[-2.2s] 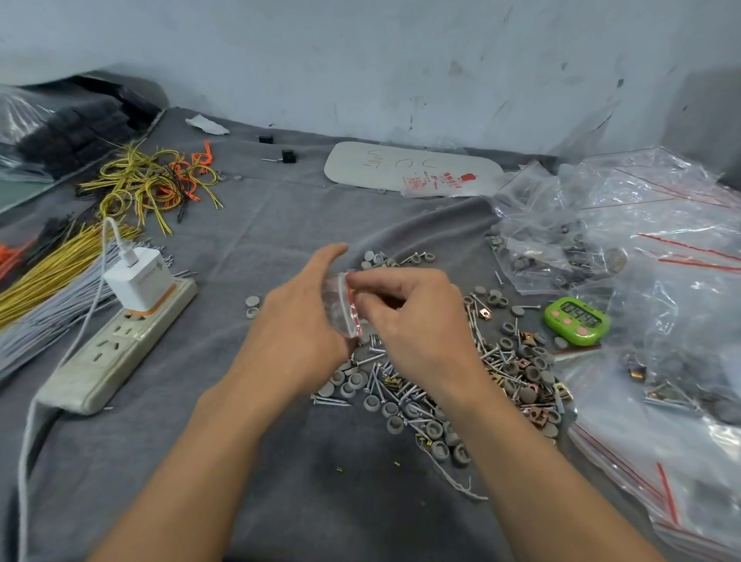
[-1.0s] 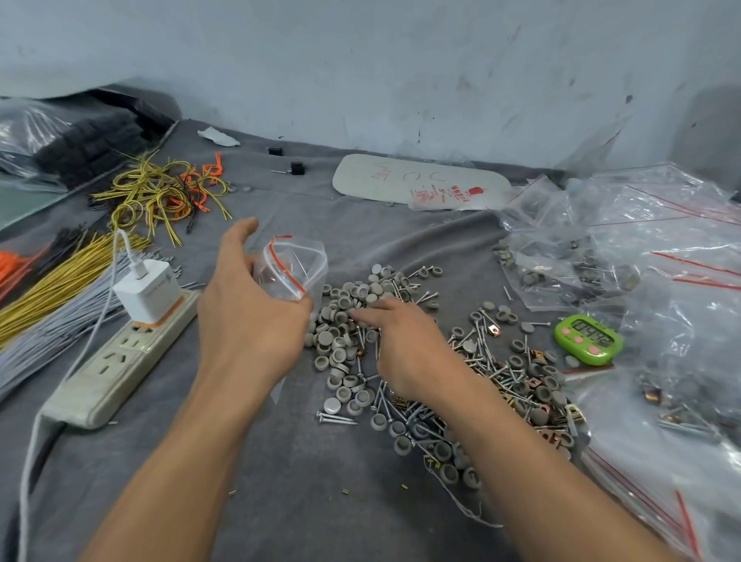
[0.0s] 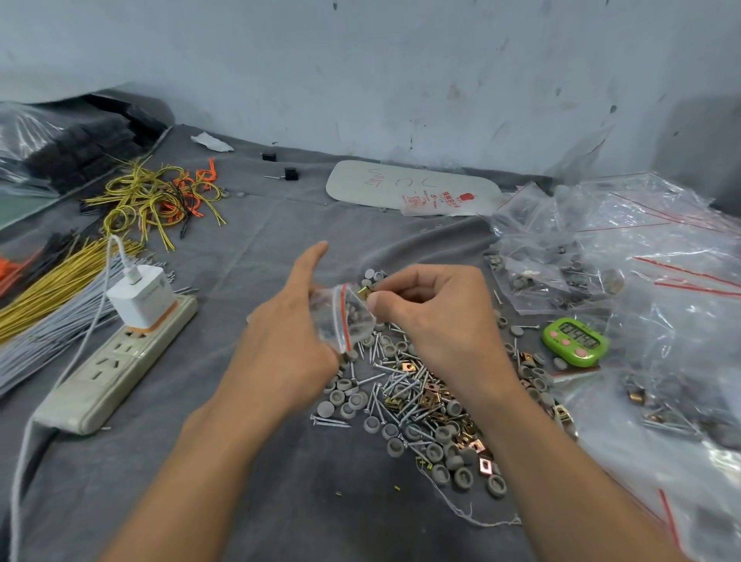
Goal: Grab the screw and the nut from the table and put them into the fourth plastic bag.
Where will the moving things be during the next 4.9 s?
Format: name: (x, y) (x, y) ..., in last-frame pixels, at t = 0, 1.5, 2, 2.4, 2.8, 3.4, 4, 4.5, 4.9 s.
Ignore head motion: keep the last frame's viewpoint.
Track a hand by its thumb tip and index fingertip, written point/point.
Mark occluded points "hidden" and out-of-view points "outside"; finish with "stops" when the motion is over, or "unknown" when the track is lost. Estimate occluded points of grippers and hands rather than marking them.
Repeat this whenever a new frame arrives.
small clear zip bag with red strip: (340, 317) (272, 280) (276, 282) (296, 289) (295, 291) (288, 285) (307, 295) (318, 307) (282, 297)
round grey cap: hidden hidden hidden hidden hidden (362, 309) (379, 290) hidden hidden
left hand: (338, 343)/(329, 240) (281, 280)/(230, 209) (285, 293)/(239, 214) (298, 302)/(259, 222) (295, 300)/(256, 220) (296, 298)/(250, 217) (321, 298)/(278, 216) (328, 319)/(303, 234) (278, 304)/(271, 233)
right hand: (368, 300)/(373, 299) (366, 300)/(343, 302) (370, 295)/(366, 300) (454, 323)/(452, 337) (421, 354)/(420, 358) (363, 307)/(360, 313) (382, 287)/(376, 286) (405, 273)/(404, 276) (420, 347)/(411, 341)

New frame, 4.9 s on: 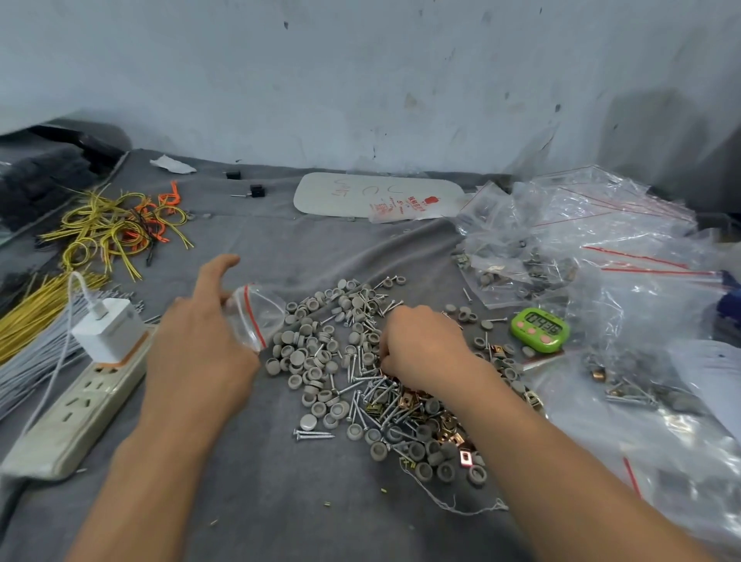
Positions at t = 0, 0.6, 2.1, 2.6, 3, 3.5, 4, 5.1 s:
small clear zip bag with red strip: (255, 317) (289, 347) (303, 328) (313, 327) (319, 328) (316, 329) (325, 333) (324, 336)
left hand: (251, 325)/(237, 256) (307, 384)/(290, 306) (325, 350)/(304, 290) (334, 347)/(301, 268) (337, 346)/(306, 268) (332, 348)/(303, 269) (348, 365)/(316, 269) (344, 366)/(307, 272)
right hand: (396, 351)/(387, 346) (396, 333)/(387, 338) (408, 352)/(389, 349) (419, 379)/(412, 374) (404, 386)/(393, 384) (397, 383)/(391, 386) (393, 383)/(384, 379) (402, 378)/(390, 375)

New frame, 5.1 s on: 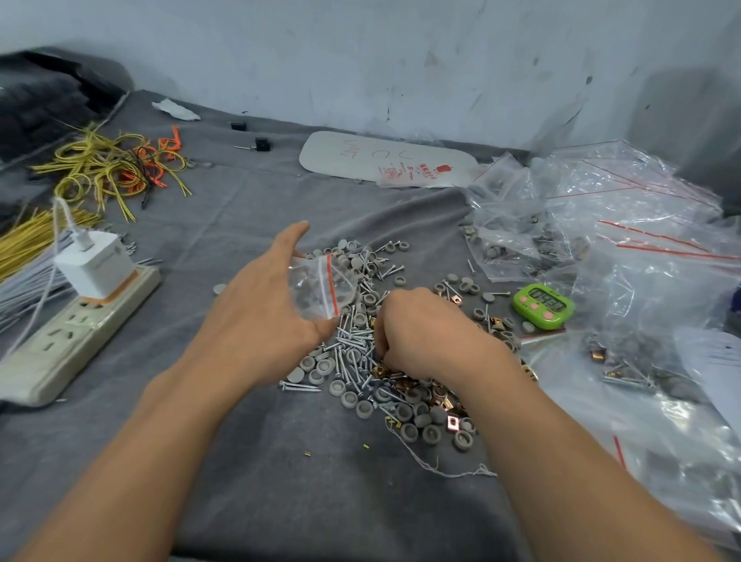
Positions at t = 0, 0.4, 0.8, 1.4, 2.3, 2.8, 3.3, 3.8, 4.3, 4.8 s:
silver screw: (380, 358) (370, 293) hidden hidden hidden hidden hidden hidden hidden hidden
left hand: (337, 321)/(305, 220) (330, 330)/(318, 233) (342, 309)/(316, 222) (335, 290)/(302, 207) (319, 294)/(299, 207) (318, 292)/(299, 206) (320, 294)/(298, 206) (333, 302)/(308, 208) (356, 322)/(333, 216) (348, 286)/(304, 202)
right hand: (395, 340)/(384, 337) (370, 295)/(376, 293) (381, 269)/(372, 265) (438, 348)/(444, 326) (422, 342)/(439, 318) (429, 354)/(442, 332) (427, 349)/(431, 345) (403, 299)/(391, 297) (352, 263)/(341, 260) (387, 362)/(403, 341)

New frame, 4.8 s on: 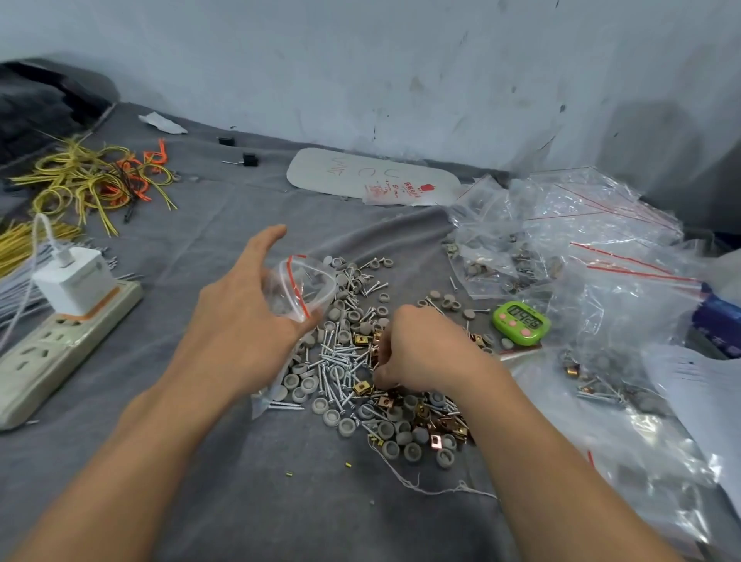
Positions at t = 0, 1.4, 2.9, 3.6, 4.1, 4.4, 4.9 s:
small clear zip bag with red strip: (298, 294) (300, 298) (333, 259) (352, 262) (356, 259) (352, 251) (351, 264)
left hand: (332, 306)/(290, 223) (335, 303)/(295, 225) (315, 338)/(326, 286) (318, 341)/(323, 279) (317, 315)/(322, 273) (322, 320)/(315, 265) (305, 300)/(331, 275)
right hand: (370, 379)/(386, 358) (401, 335)/(404, 334) (336, 321)/(333, 307) (351, 336)/(344, 291) (348, 326)/(345, 284) (334, 337)/(320, 301) (347, 317)/(351, 297)

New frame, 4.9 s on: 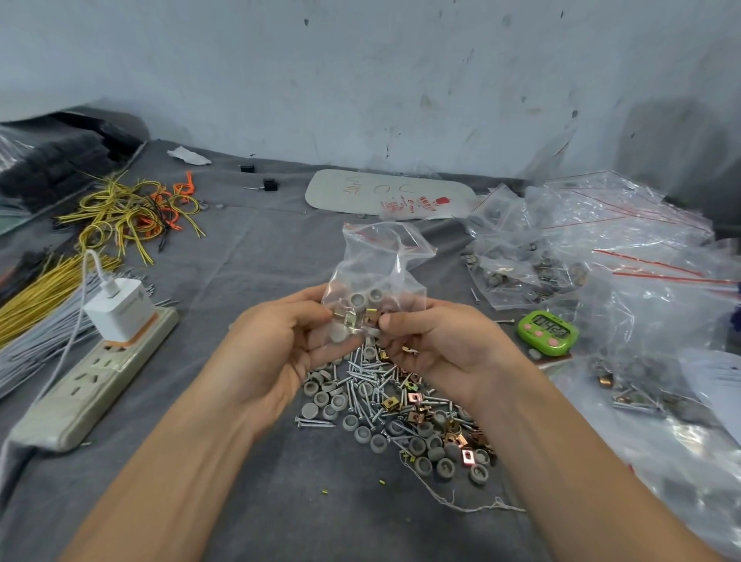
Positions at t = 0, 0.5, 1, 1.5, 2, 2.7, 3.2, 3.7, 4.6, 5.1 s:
small clear zip bag with red strip: (375, 283) (375, 287) (370, 283) (375, 320) (365, 322) (364, 335) (362, 344) (365, 345) (362, 344) (348, 335)
square copper nut: (370, 316) (372, 319) (364, 331) hidden hidden hidden hidden hidden hidden hidden
left hand: (333, 320)/(357, 294) (345, 323)/(348, 288) (356, 358)/(354, 291) (353, 309)/(356, 305) (324, 276)/(335, 283) (338, 285)/(343, 286) (351, 294)/(350, 289) (367, 298)/(361, 294) (367, 293)/(363, 293) (321, 259)/(340, 279)
right hand: (373, 335)/(377, 315) (385, 334)/(375, 313) (375, 337)/(374, 325) (393, 301)/(389, 297) (403, 286)/(409, 280) (398, 296)/(403, 294) (376, 305)/(378, 304) (369, 310)/(374, 304) (360, 307)/(362, 301) (369, 299)/(363, 309)

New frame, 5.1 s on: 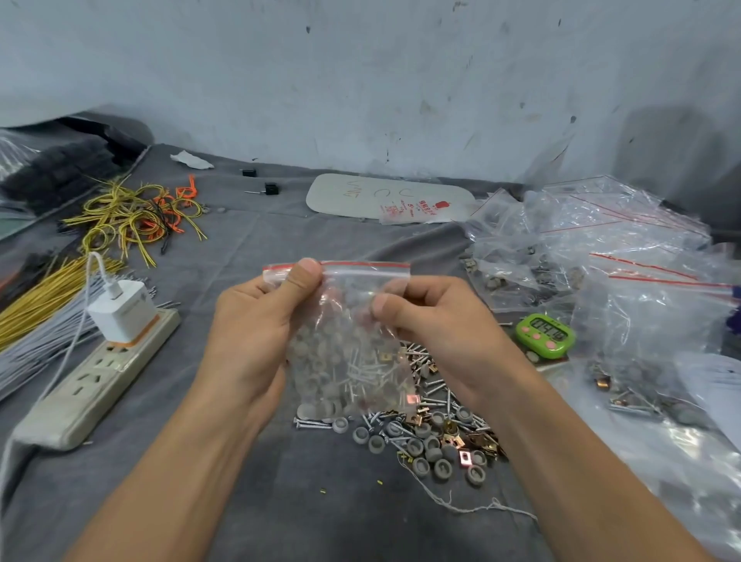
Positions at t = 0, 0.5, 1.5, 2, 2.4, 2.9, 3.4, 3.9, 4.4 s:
small clear zip bag with red strip: (346, 336) (365, 297) (385, 347) (373, 358) (367, 357) (371, 360) (374, 357) (366, 360) (369, 354)
left hand: (320, 261)/(338, 281) (355, 325)/(354, 304) (353, 347)/(359, 354) (364, 349)/(369, 350) (349, 328)/(360, 346) (367, 327)/(368, 353) (371, 315)/(371, 339) (362, 358)/(367, 355) (385, 335)/(378, 351)
right hand: (367, 301)/(361, 311) (380, 300)/(371, 302) (410, 323)/(403, 303) (356, 308)/(354, 340) (356, 351)/(344, 356) (363, 345)/(360, 372) (369, 342)/(363, 366) (359, 328)/(362, 356) (370, 316)/(362, 352)

